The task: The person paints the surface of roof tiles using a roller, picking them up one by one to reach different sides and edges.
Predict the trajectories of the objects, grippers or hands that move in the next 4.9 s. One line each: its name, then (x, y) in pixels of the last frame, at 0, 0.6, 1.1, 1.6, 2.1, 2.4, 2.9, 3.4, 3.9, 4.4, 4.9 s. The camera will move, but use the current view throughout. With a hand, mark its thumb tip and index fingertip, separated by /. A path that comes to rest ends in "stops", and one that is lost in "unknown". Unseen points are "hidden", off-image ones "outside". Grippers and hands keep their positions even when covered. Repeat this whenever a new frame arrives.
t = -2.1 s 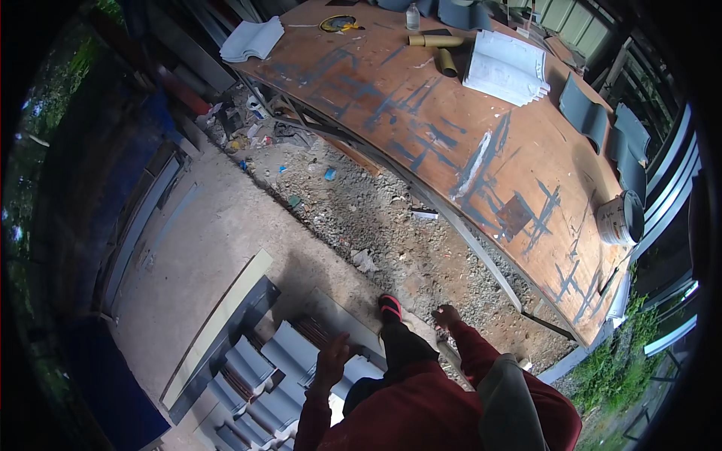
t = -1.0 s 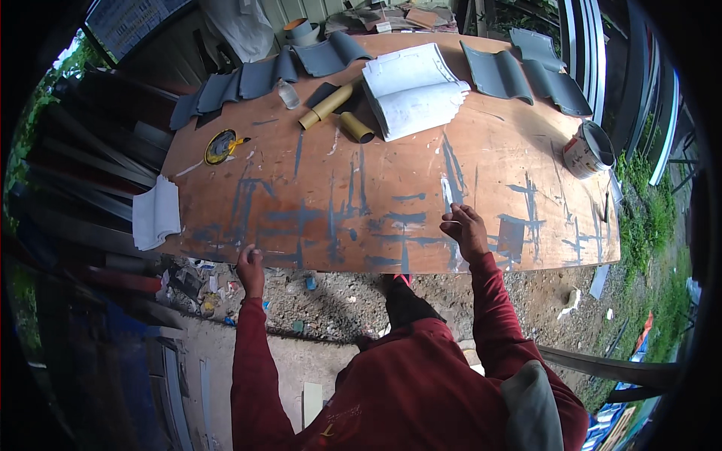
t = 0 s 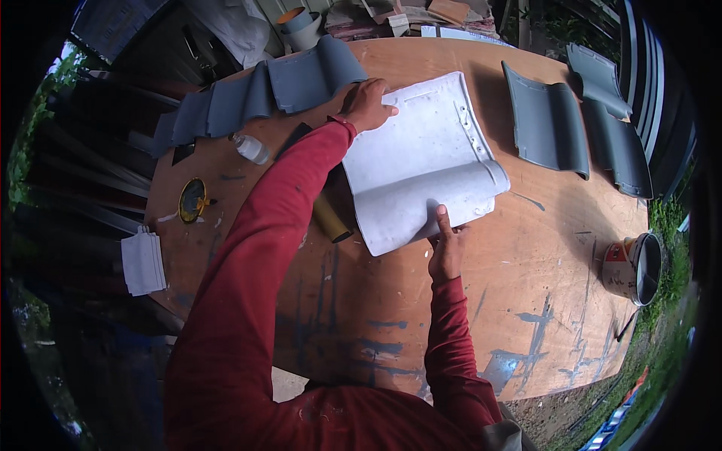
white curved roof tile: (423, 163) (312, 319) (296, 305) (306, 322) stops
curved roof tile, white to grey: hidden (427, 162) (427, 162) (427, 162) (438, 165) (438, 179) (440, 325) (444, 328) (436, 319) (440, 324) (440, 324)
left hand: (397, 110)/(386, 94) (271, 314)/(262, 315) (260, 294)/(254, 296) (328, 252)/(318, 230) (392, 112)/(381, 97) (380, 130)/(365, 123) (391, 350)/(374, 352) (389, 332)/(375, 312) (379, 345)/(371, 337) (370, 210)/(352, 201) (377, 292)/(368, 284)
right hand: (447, 209)/(451, 213) (346, 341)/(374, 321) (324, 319)/(357, 305) (471, 202)/(487, 203) (460, 200)/(477, 205) (488, 219)/(499, 219) (493, 299)/(509, 285) (508, 309)/(523, 298) (575, 359)/(579, 355) (526, 353)/(529, 347) (509, 393)/(515, 393)

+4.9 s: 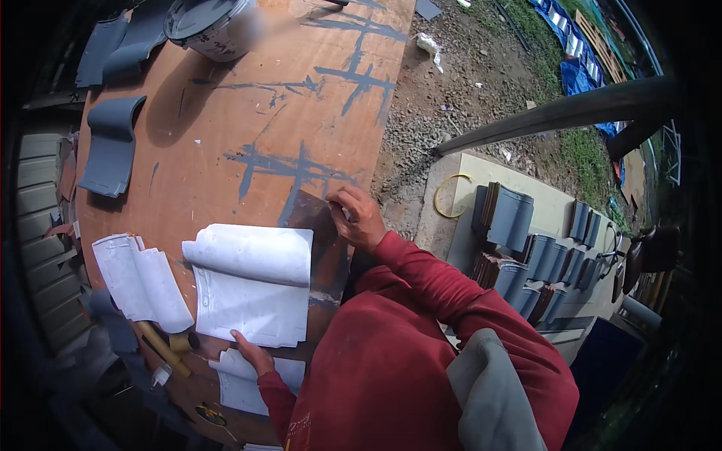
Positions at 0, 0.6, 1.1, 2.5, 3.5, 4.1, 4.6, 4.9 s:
small paint roller: (331, 2) (331, 2) (331, 2) outside (228, 9) (224, 67) (220, 302) (240, 326)
left hand: (228, 333)/(236, 327) (246, 327)/(253, 318) (307, 347)/(296, 344) (304, 197)/(302, 188) (286, 285)/(270, 297) (265, 255)/(246, 271) (301, 331)/(308, 326) (291, 345)/(298, 341)
right hand: (333, 209)/(331, 203) (403, 289)/(400, 283) (390, 135)/(385, 121) outside outside (315, 29)/(294, 45) (232, 235)/(223, 247) (247, 270)/(243, 280)

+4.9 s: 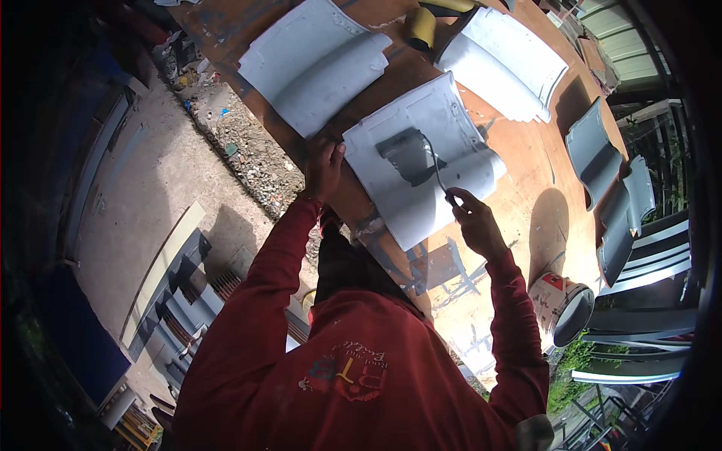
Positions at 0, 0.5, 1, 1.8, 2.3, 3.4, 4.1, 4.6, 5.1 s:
small paint roller: (435, 167) (448, 195) (451, 217) (401, 171) (418, 197) (404, 184) (396, 179) (410, 194) (442, 249)
left hand: (337, 143)/(332, 150) (330, 149)/(326, 157) (329, 148)/(325, 154) (324, 147)/(324, 150) (291, 305)/(295, 310) (296, 297)/(300, 302) (279, 139)/(277, 146) (277, 141)/(262, 148) (263, 132)/(248, 141)
right hand: (459, 211)/(452, 194) (478, 244)/(470, 230) (474, 268)/(468, 248) (423, 223)/(418, 206) (436, 248)/(433, 231) (423, 233)/(419, 219) (418, 231)/(413, 217) (431, 250)/(428, 240) (449, 304)/(449, 289)

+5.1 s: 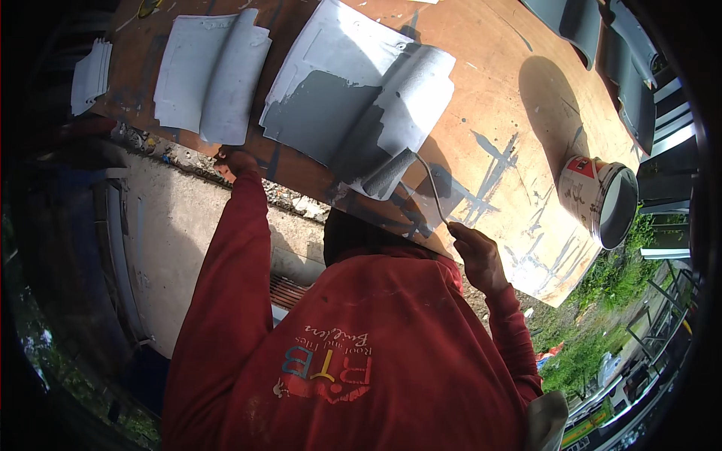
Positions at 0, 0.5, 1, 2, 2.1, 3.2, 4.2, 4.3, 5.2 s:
small paint roller: (430, 183) (358, 98) (378, 103) (411, 75) (398, 68) (359, 57) (424, 77) (388, 63) (365, 50)
left hand: (222, 150)/(217, 165) (226, 148)/(226, 162) (223, 149)/(229, 162) (226, 147)/(229, 160) (227, 147)/(229, 160) (232, 151)/(232, 165) (231, 143)/(233, 157) (228, 150)/(231, 162) (229, 151)/(229, 164)
right hand: (461, 242)/(455, 225) (406, 131)/(393, 121) (428, 142)/(420, 131) (457, 104)/(449, 94) (446, 97)/(439, 87) (432, 81)/(424, 68) (483, 100)/(485, 101) (450, 81)/(451, 80) (430, 64)/(423, 58)

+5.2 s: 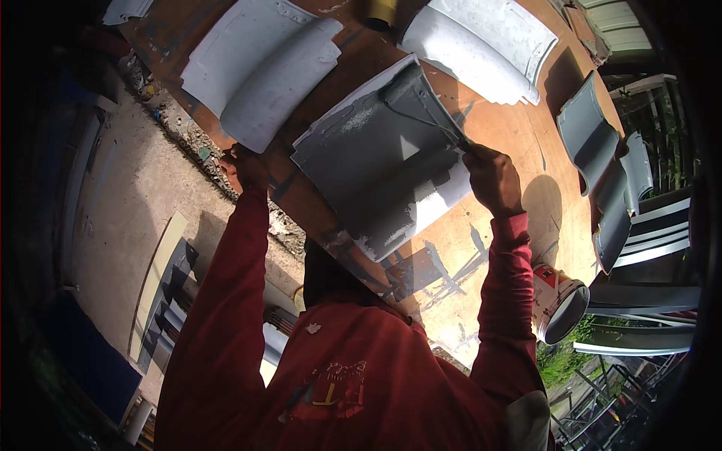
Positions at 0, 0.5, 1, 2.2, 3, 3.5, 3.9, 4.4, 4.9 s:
small paint roller: (420, 117) (429, 96) (493, 191) (348, 106) (335, 135) (277, 209) (366, 262) (438, 179) (470, 195)
left hand: (235, 144)/(228, 156) (232, 142)/(227, 156) (231, 143)/(224, 153) (214, 175)/(217, 168) (205, 190)/(210, 185) (214, 186)/(218, 186) (214, 186)/(217, 185) (228, 180)/(232, 180) (232, 182)/(237, 184)
right hand: (471, 158)/(465, 148) (478, 141)/(474, 133) (532, 245)/(531, 237) (323, 176)/(328, 169) (309, 212)/(310, 202) (288, 283)/(293, 271) (321, 292)/(319, 282) (394, 213)/(404, 219) (428, 217)/(416, 221)

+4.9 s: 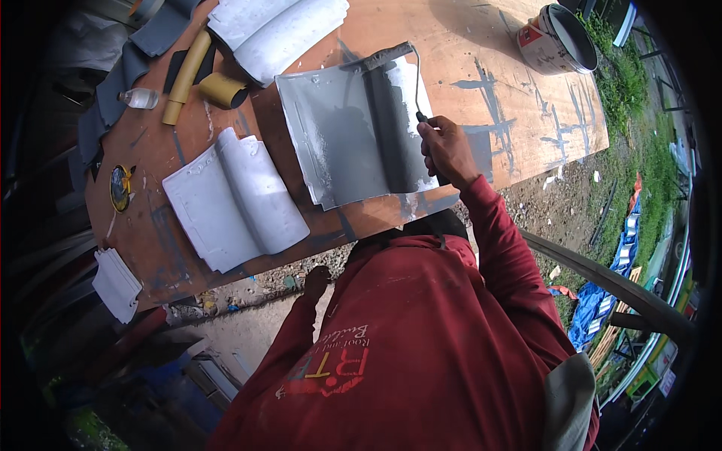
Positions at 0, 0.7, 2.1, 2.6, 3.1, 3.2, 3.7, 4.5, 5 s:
small paint roller: (416, 79) (421, 85) (456, 219) (397, 176) (371, 181) (358, 186) (493, 156) (459, 118) (438, 103)
left hand: (326, 269)/(329, 266) (312, 270)/(311, 266) (342, 309)/(338, 306) (333, 289)/(332, 285) (351, 314)/(347, 310) (347, 309)/(344, 304) (327, 249)/(328, 245) (326, 293)/(325, 289) (327, 304)/(324, 298)
right hand: (422, 124)/(423, 134) (431, 115)/(425, 129) (487, 252)/(481, 256) (429, 177)/(437, 173) (406, 194)/(415, 191) (396, 197)/(406, 194) (525, 177)/(525, 179) (465, 161)/(462, 145) (443, 147)/(439, 133)

